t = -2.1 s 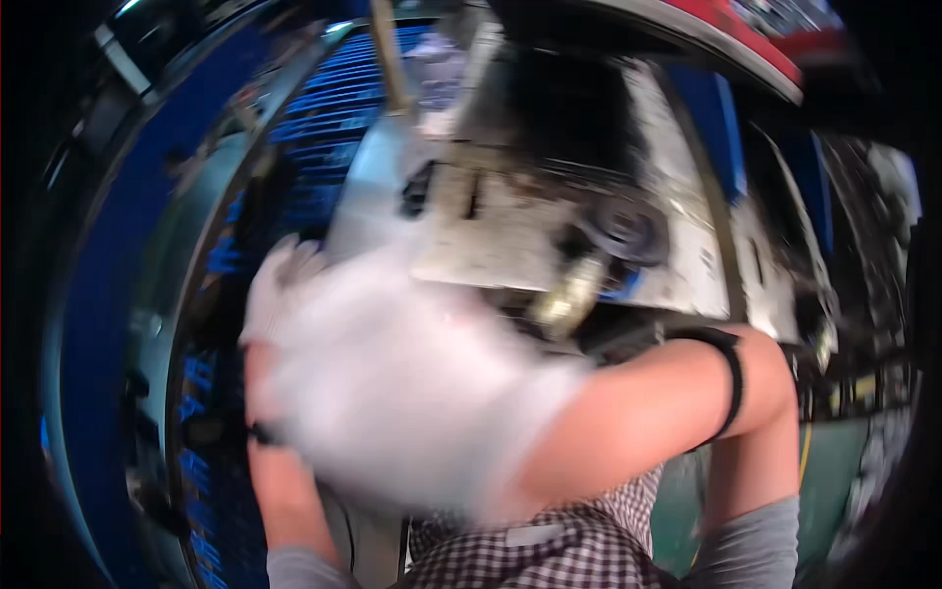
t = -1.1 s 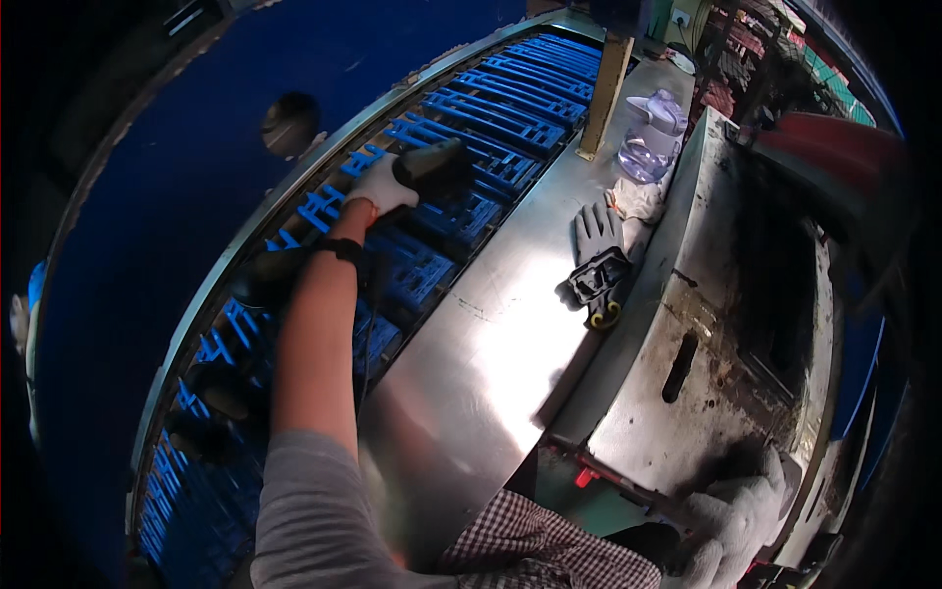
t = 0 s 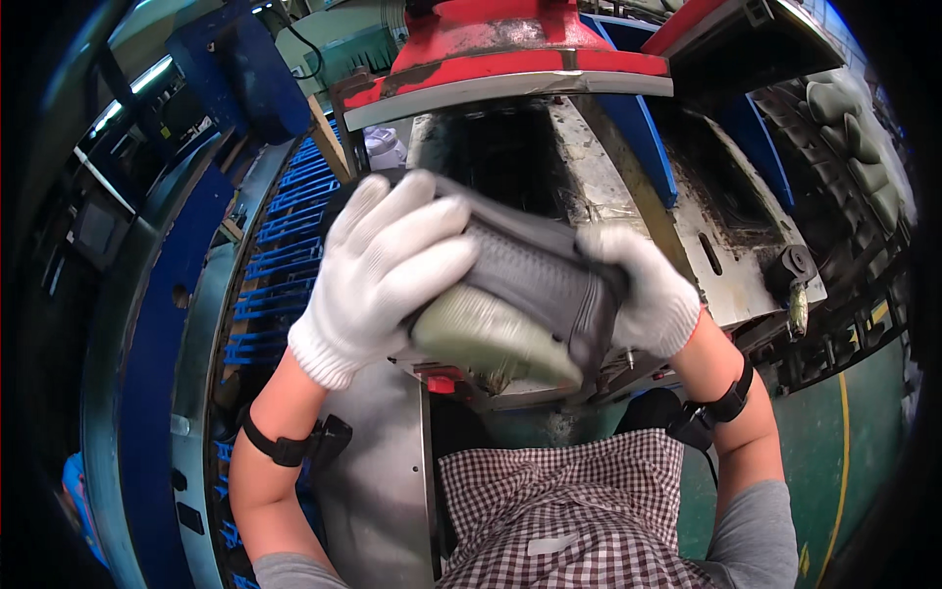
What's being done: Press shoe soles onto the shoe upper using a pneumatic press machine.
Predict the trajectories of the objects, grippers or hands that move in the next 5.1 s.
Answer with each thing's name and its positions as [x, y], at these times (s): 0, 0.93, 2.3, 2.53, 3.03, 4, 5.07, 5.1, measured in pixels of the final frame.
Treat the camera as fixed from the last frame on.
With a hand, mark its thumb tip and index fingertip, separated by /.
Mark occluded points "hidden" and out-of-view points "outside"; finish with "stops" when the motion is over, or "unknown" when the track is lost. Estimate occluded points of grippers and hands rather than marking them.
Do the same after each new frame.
black shoe on a green last: [493, 280] [496, 165] hidden hidden hidden hidden hidden hidden
red press lid with black handle: [500, 52] [509, 57] [525, 165] [520, 167] [525, 169] [534, 141] [513, 163] [509, 160]
cam lock lever with tape-wrapped handle: [518, 327] [518, 327] [512, 322] [562, 311] [582, 302] [539, 316] [589, 302] [590, 300]
left hand: [441, 289]/[470, 244] outside [555, 204]/[529, 198] [557, 202]/[531, 193] [559, 205]/[537, 192] [578, 107]/[543, 103] [553, 210]/[536, 198] [552, 208]/[535, 196]
right hand: [601, 214]/[520, 222] [476, 186]/[509, 142] [527, 348]/[477, 350] [595, 314]/[546, 325] [625, 320]/[603, 308] [437, 381]/[429, 397] [656, 320]/[619, 323] [669, 318]/[637, 312]

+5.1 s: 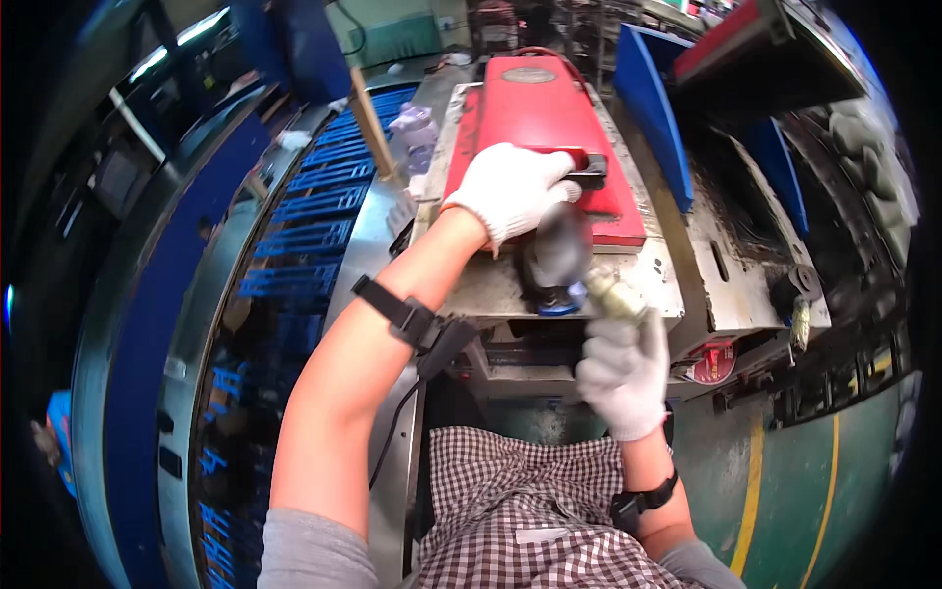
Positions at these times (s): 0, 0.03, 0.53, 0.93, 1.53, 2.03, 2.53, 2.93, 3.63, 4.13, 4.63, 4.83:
black shoe on a green last: [247, 320] [247, 320] [247, 320] [247, 320] [247, 320] [247, 320] [259, 302] [243, 307] [285, 322] [613, 318] [618, 320] [572, 300]
left hand: [572, 191]/[557, 180] [571, 190]/[556, 178] [575, 272]/[576, 222] [369, 379]/[342, 349] [379, 391]/[360, 364] [373, 396]/[352, 365] [244, 303]/[253, 318] [240, 287]/[248, 284] [263, 377]/[295, 308] [607, 477]/[613, 241] [614, 430]/[605, 258] [474, 416]/[528, 307]
right hand: [659, 309]/[623, 304] [673, 311]/[642, 298] [596, 403]/[588, 408] [576, 414]/[576, 418] [571, 425]/[568, 429] [574, 425]/[571, 429] [578, 435]/[575, 441] [569, 438]/[568, 447] [548, 433]/[519, 405] [703, 367]/[723, 361] [693, 353]/[697, 365] [671, 366]/[659, 385]

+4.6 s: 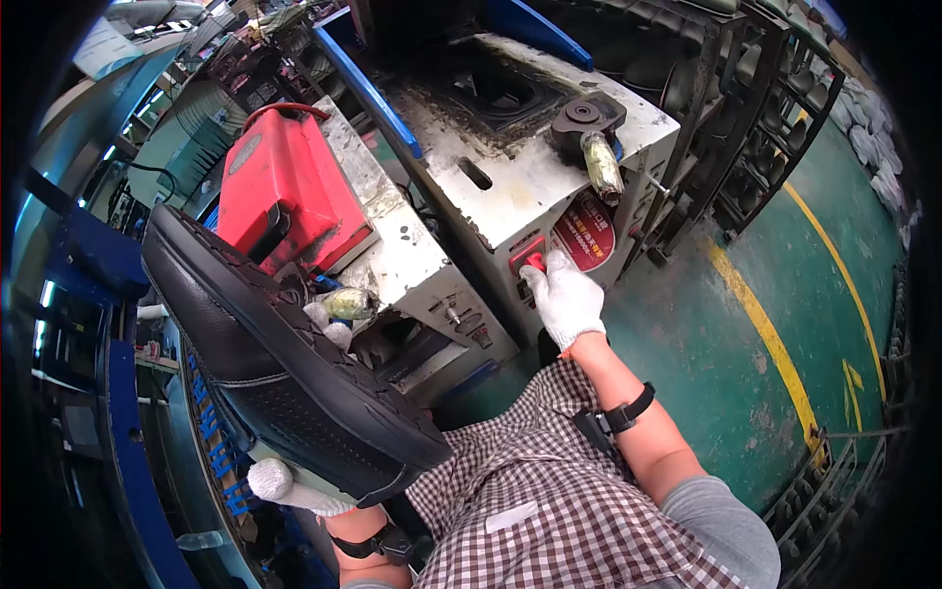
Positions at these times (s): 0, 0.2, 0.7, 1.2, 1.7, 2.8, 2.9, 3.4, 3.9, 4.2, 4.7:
black shoe on a green last: [287, 368] [295, 353] [445, 103] [468, 70] [460, 66] hidden hidden hidden hidden hidden hidden
red press lid with black handle: [319, 22] [319, 22] [319, 22] outside outside [465, 60] stops
cam lock lever with tape-wrapped handle: [598, 152] [598, 152] [598, 152] [598, 152] [598, 152] [612, 120] stops
left hand: [271, 472]/[259, 327] [261, 481]/[256, 389] [341, 121]/[297, 69] outside outside [487, 136]/[461, 98] [497, 155]/[476, 113] [282, 252]/[271, 241] [309, 230]/[302, 222] stops
right hand: [525, 267]/[547, 270] [505, 298]/[516, 317] [532, 105]/[478, 75] [475, 79]/[483, 50] [508, 91]/[508, 67] [615, 124]/[610, 104] [585, 180]/[578, 162] [342, 306]/[332, 274] [339, 304]/[328, 254] stops

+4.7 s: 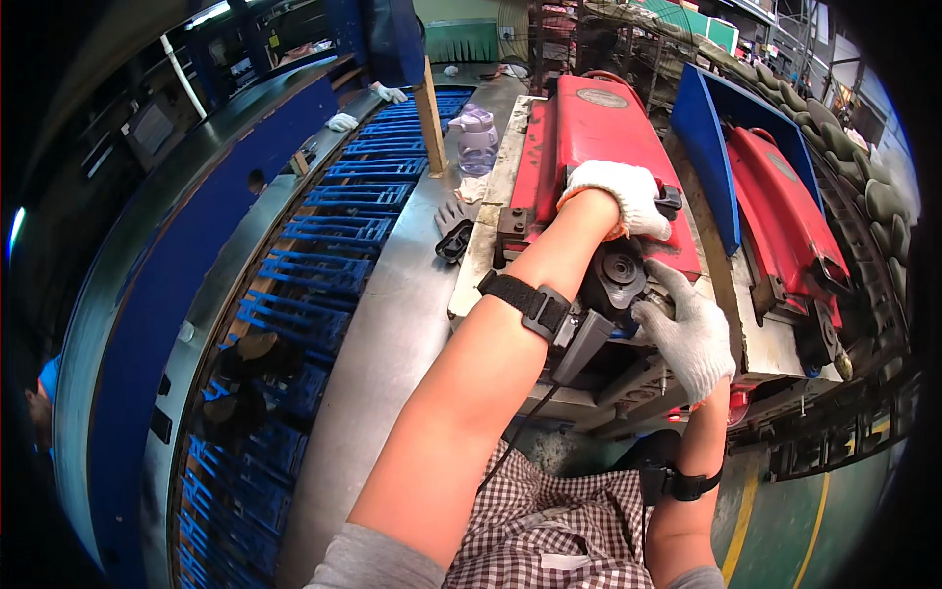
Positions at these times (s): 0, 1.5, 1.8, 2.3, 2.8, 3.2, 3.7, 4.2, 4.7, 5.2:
cam lock lever with tape-wrapped handle: [645, 290] [641, 287] [640, 287] [648, 279] [657, 281] [632, 296] [646, 279] [641, 292] [667, 290] [646, 283]
left hand: [663, 234]/[634, 215] [675, 228]/[639, 210] [670, 230]/[639, 210] [673, 231]/[645, 203] [676, 229]/[648, 207] [661, 233]/[625, 218] [665, 230]/[640, 205] [667, 232]/[644, 217] [680, 234]/[663, 212] [664, 231]/[645, 206]
right hand: [640, 311]/[654, 264] [645, 309]/[655, 261] [652, 306]/[660, 259] [665, 297]/[664, 255] [664, 302]/[666, 260] [628, 313]/[639, 275] [665, 301]/[661, 258] [659, 309]/[662, 264] [681, 309]/[679, 269] [662, 298]/[663, 257]

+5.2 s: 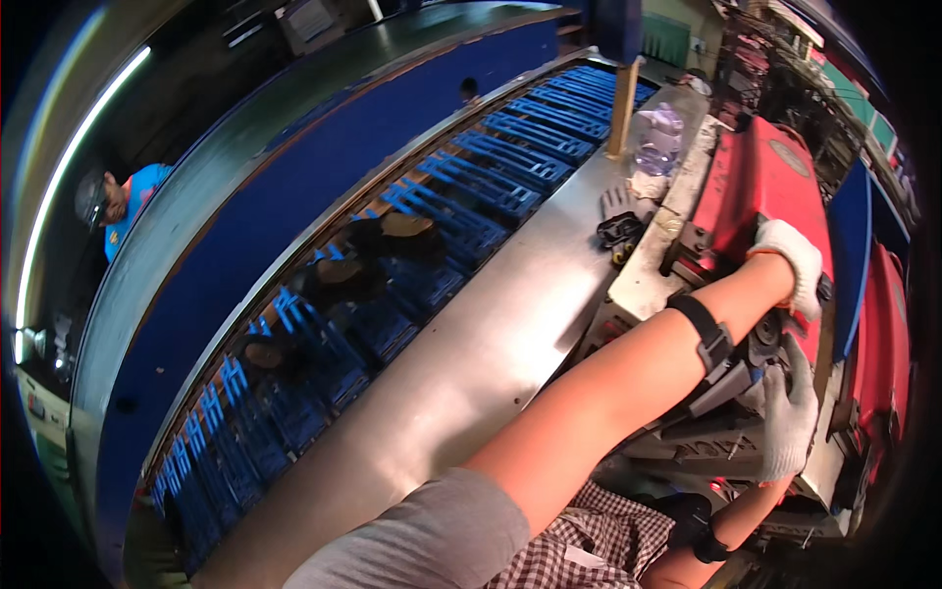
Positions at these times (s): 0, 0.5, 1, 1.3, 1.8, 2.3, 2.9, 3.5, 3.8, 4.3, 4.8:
black shoe on a green last: hidden hidden hidden hidden hidden hidden hidden hidden [775, 227] [764, 216] [525, 178]
red press lid with black handle: [765, 206] [765, 206] [765, 206] [765, 206] [765, 206] [765, 206] [777, 225] [804, 219] [857, 160] [839, 129] [839, 129]
cam lock lever with tape-wrapped handle: [774, 353] [775, 352] [780, 351] [765, 344] [780, 355] [772, 357] [740, 359] stops
left hand: [806, 314]/[798, 281] [807, 315]/[795, 281] [806, 313]/[795, 273] [801, 311]/[787, 276] [817, 313]/[796, 282] [818, 316]/[797, 282] [810, 315]/[789, 282] [840, 214]/[849, 180] [848, 129]/[856, 88] [707, 209]/[720, 188] [541, 153]/[523, 161]
right hand: [779, 374]/[794, 336] [777, 373]/[793, 337] [779, 364]/[792, 331] [768, 366]/[782, 333] [774, 372]/[793, 335] [766, 371]/[785, 343] [742, 386]/[738, 356] [790, 333]/[781, 316] [745, 233]/[773, 207] [810, 219]/[780, 190] [888, 316]/[880, 286]

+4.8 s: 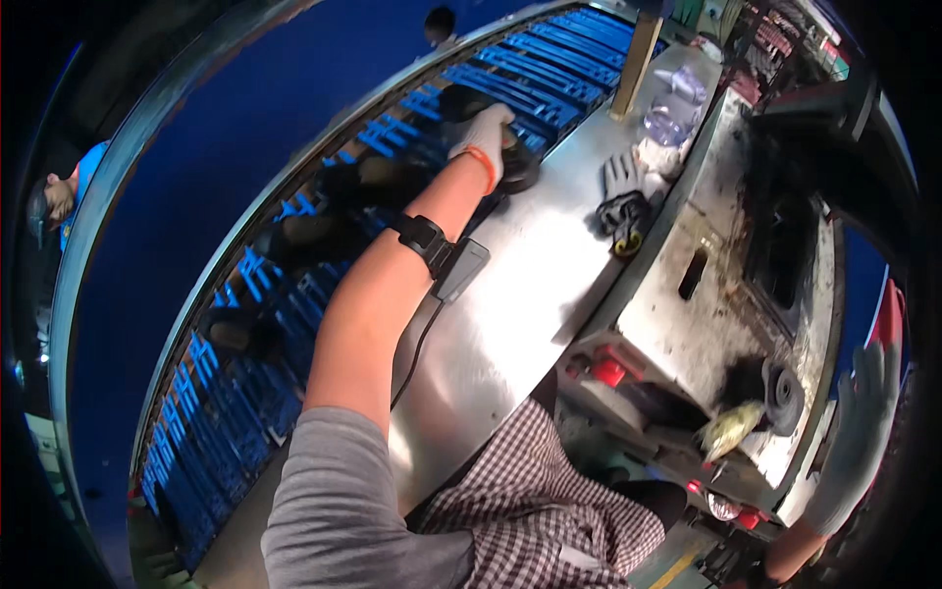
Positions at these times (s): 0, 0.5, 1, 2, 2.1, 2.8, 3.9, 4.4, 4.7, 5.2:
black shoe on a green last: [493, 140] [420, 127] [438, 126] [438, 126] [438, 126] [438, 126] [438, 126] hidden hidden hidden
black shoe on a green last: [374, 183] [374, 183] [375, 172] [816, 279] [808, 270] hidden hidden hidden hidden hidden
red press lid with black handle: [861, 140] [861, 140] [861, 140] [861, 140] [861, 140] [861, 165] [761, 207] [738, 191] [743, 181] [755, 207]
cam lock lever with tape-wrapped handle: [748, 417] [748, 417] [748, 417] [748, 417] [748, 417] [748, 417] [764, 444] [779, 451] [788, 455] [788, 455]
left hand: [514, 108]/[489, 115] [437, 142]/[400, 122] [380, 185]/[375, 176] [814, 232]/[795, 155] [822, 229]/[809, 145] unknown
right hand: [889, 389]/[887, 345] [844, 414]/[847, 384] [826, 402]/[820, 364] [837, 262]/[807, 253] [836, 255]/[808, 240] [786, 284]/[805, 253] [765, 459]/[741, 437] [751, 553]/[764, 514] outside/[743, 572] [633, 584]/[657, 553]

